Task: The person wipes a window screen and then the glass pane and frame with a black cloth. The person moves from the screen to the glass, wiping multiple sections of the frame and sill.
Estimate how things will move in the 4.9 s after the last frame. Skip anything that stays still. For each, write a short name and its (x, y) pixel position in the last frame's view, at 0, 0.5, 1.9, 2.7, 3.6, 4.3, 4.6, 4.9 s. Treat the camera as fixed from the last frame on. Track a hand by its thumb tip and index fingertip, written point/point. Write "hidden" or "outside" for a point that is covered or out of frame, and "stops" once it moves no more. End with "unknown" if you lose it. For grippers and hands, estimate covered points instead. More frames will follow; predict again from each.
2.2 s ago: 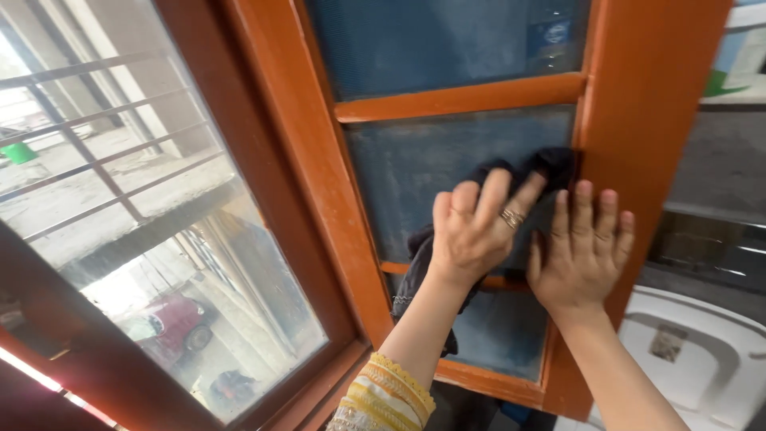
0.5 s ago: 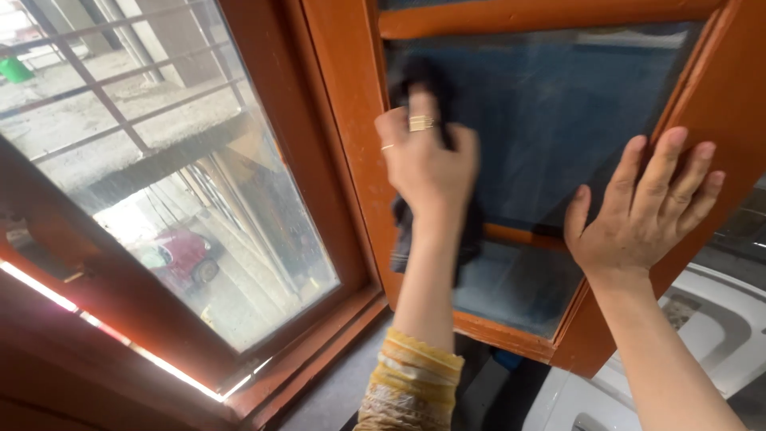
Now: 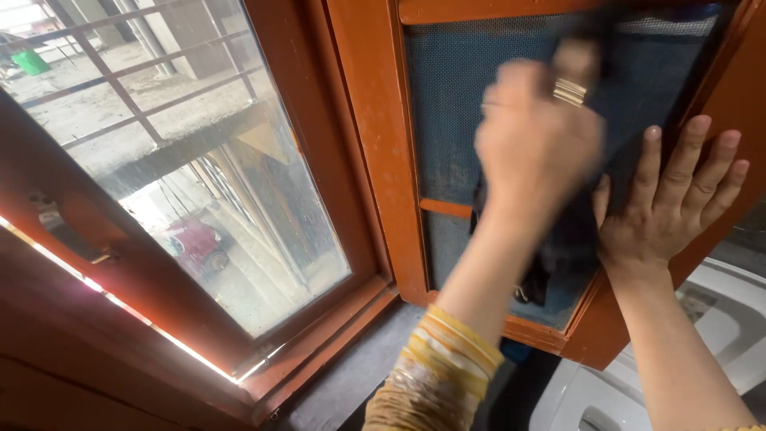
black cloth: (569, 180) (427, 121) (607, 323) (600, 156) (499, 179) (508, 260) (467, 215) (457, 209)
left hand: (566, 106)/(541, 84) (430, 109)/(406, 60) (604, 268)/(604, 239) (648, 123)/(690, 87) (475, 100)/(454, 73) (503, 251)/(505, 227) (431, 146)/(415, 131) (442, 176)/(431, 162)
right hand: (605, 179)/(653, 129) (599, 174)/(646, 124) (678, 226)/(703, 167) (643, 239)/(670, 196) (646, 210)/(659, 186) (632, 208)/(650, 180) (631, 205)/(647, 182) (625, 204)/(644, 177)

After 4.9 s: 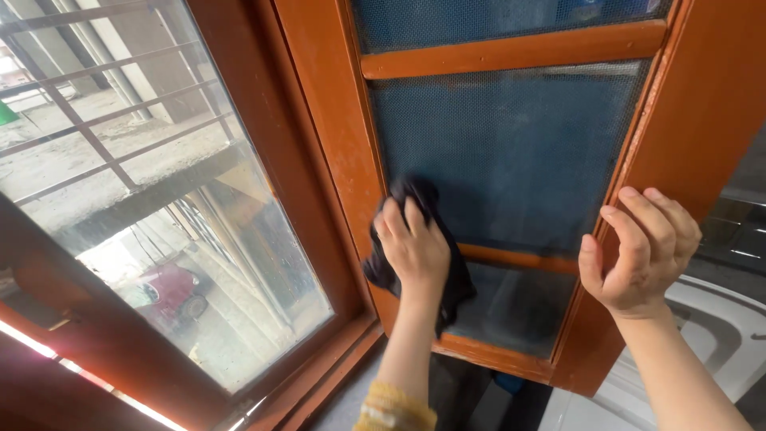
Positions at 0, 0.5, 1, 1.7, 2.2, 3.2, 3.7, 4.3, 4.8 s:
black cloth: (437, 245) (484, 318) (415, 258) (393, 240) (521, 264) (490, 201) (520, 253) (476, 299) (458, 286)
left hand: (421, 214)/(409, 201) (463, 279)/(458, 257) (439, 227)/(425, 233) (409, 203)/(388, 204) (599, 247)/(581, 232) (567, 144)/(547, 134) (582, 237)/(582, 235) (428, 226)/(426, 221) (507, 240)/(508, 233)
right hand: (593, 237)/(608, 212) (600, 232)/(607, 210) (594, 234)/(599, 209) (604, 238)/(607, 216) (619, 252)/(620, 229) (595, 242)/(614, 228) (628, 246)/(626, 233) (618, 237)/(621, 229) (612, 235)/(618, 229)

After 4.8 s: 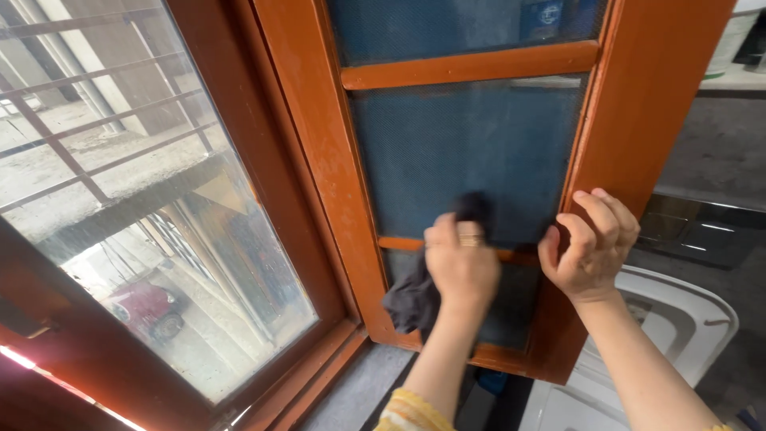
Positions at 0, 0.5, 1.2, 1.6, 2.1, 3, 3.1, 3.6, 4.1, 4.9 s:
black cloth: (425, 281) (542, 175) (485, 236) (487, 281) (439, 218) (421, 339) (432, 346) (431, 330) (433, 280) (430, 347)
left hand: (469, 235)/(470, 229) (582, 116)/(570, 129) (541, 210)/(539, 210) (532, 263)/(531, 270) (418, 124)/(401, 116) (419, 314)/(398, 308) (424, 318)/(405, 314) (422, 313)/(419, 306) (390, 303)/(384, 280) (405, 370)/(387, 344)
right hand: (560, 226)/(564, 219) (557, 225)/(568, 207) (555, 252)/(570, 227) (550, 258)/(571, 226) (553, 244)/(574, 218) (541, 251)/(570, 228) (528, 260)/(553, 237) (433, 317)/(414, 303) (391, 283)/(374, 269) (405, 350)/(408, 354)

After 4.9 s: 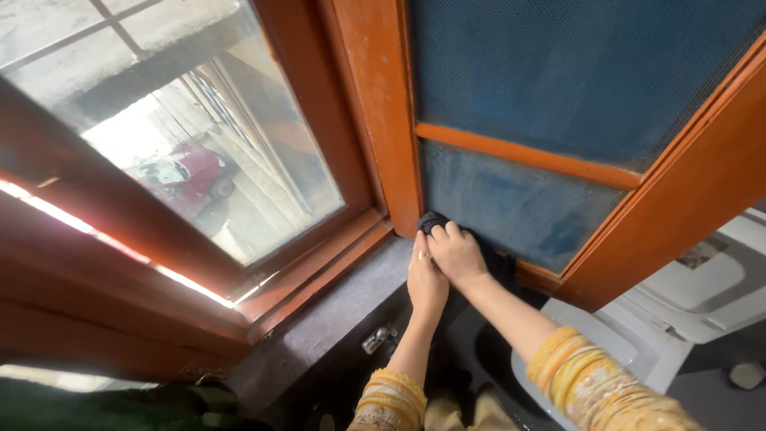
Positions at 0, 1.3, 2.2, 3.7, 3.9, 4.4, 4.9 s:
black cloth: (461, 239) (480, 238) (518, 253) (570, 249) (564, 229) (486, 187) (589, 241)
left hand: (430, 258)/(416, 231) (445, 260)/(446, 230) (452, 270)/(457, 231) (498, 275)/(492, 236) (499, 278)/(496, 241) (492, 278)/(487, 278) (494, 277)/(494, 249)
right hand: (434, 239)/(436, 243) (465, 241)/(452, 235) (505, 253)/(494, 253) (585, 243)/(601, 219) (587, 208)/(604, 188) (442, 147)/(430, 146) (648, 204)/(610, 193)

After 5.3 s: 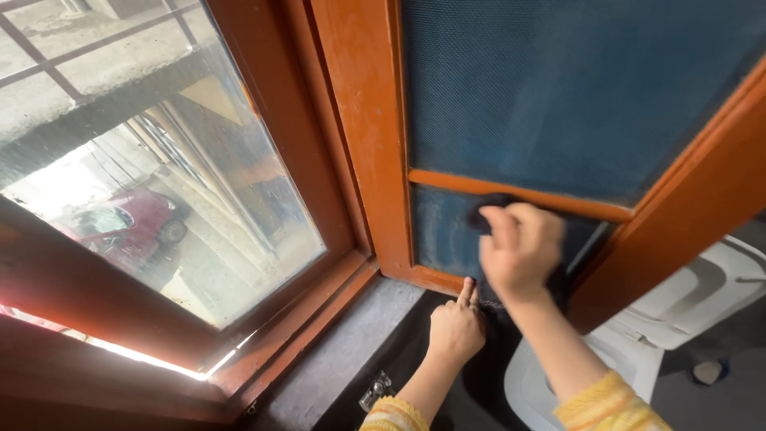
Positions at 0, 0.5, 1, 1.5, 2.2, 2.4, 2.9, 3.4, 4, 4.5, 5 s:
black cloth: (509, 233) (490, 240) (577, 291) (477, 239) (575, 296) (520, 281) (467, 240) (454, 245) (427, 264) (455, 298) (455, 290)
left hand: (477, 317)/(475, 285) (468, 321)/(468, 319) (480, 318)/(480, 292) (470, 316)/(467, 318) (477, 321)/(478, 291) (472, 319)/(476, 289) (470, 314)/(466, 319) (474, 320)/(467, 309) (413, 302)/(408, 276) (421, 292)/(409, 258) (421, 289)/(406, 255)
right hand: (505, 227)/(485, 210) (439, 199)/(425, 208) (598, 249)/(578, 247) (422, 213)/(412, 216) (603, 274)/(572, 260) (542, 236)/(529, 230) (429, 213)/(410, 215) (453, 233)/(424, 232) (422, 275)/(420, 277) (458, 291)/(453, 283) (454, 270)/(434, 252)

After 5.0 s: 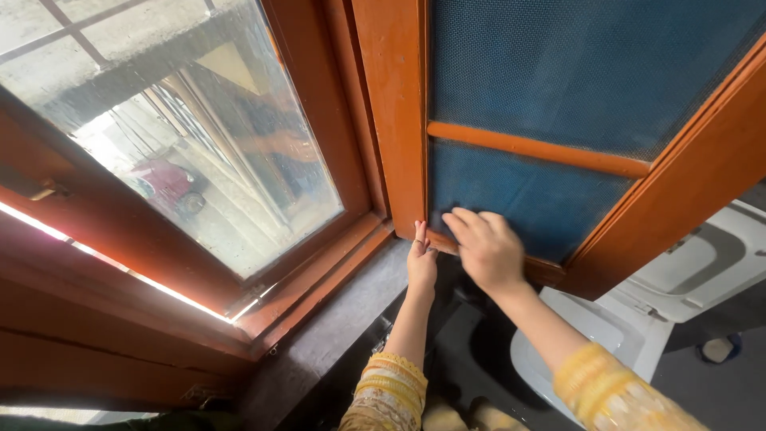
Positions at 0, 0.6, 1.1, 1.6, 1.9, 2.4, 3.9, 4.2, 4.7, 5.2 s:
black cloth: (467, 251) (458, 271) (457, 213) (458, 230) (461, 242) (494, 278) (531, 266) (533, 269) (622, 237) (554, 287)
left hand: (433, 256)/(420, 223) (430, 266)/(416, 238) (442, 263)/(439, 233) (437, 252)/(414, 214) (442, 255)/(428, 219) (477, 242)/(482, 220) (521, 273)/(537, 260) (523, 278)/(537, 260) (613, 250)/(646, 230) (545, 293)/(569, 281)
right hand: (467, 232)/(449, 214) (460, 265)/(457, 258) (462, 205)/(448, 195) (448, 236)/(448, 236) (454, 238)/(456, 238) (492, 228)/(488, 219) (530, 273)/(530, 275) (528, 278)/(533, 276) (623, 237)/(622, 233) (547, 299)/(548, 294)

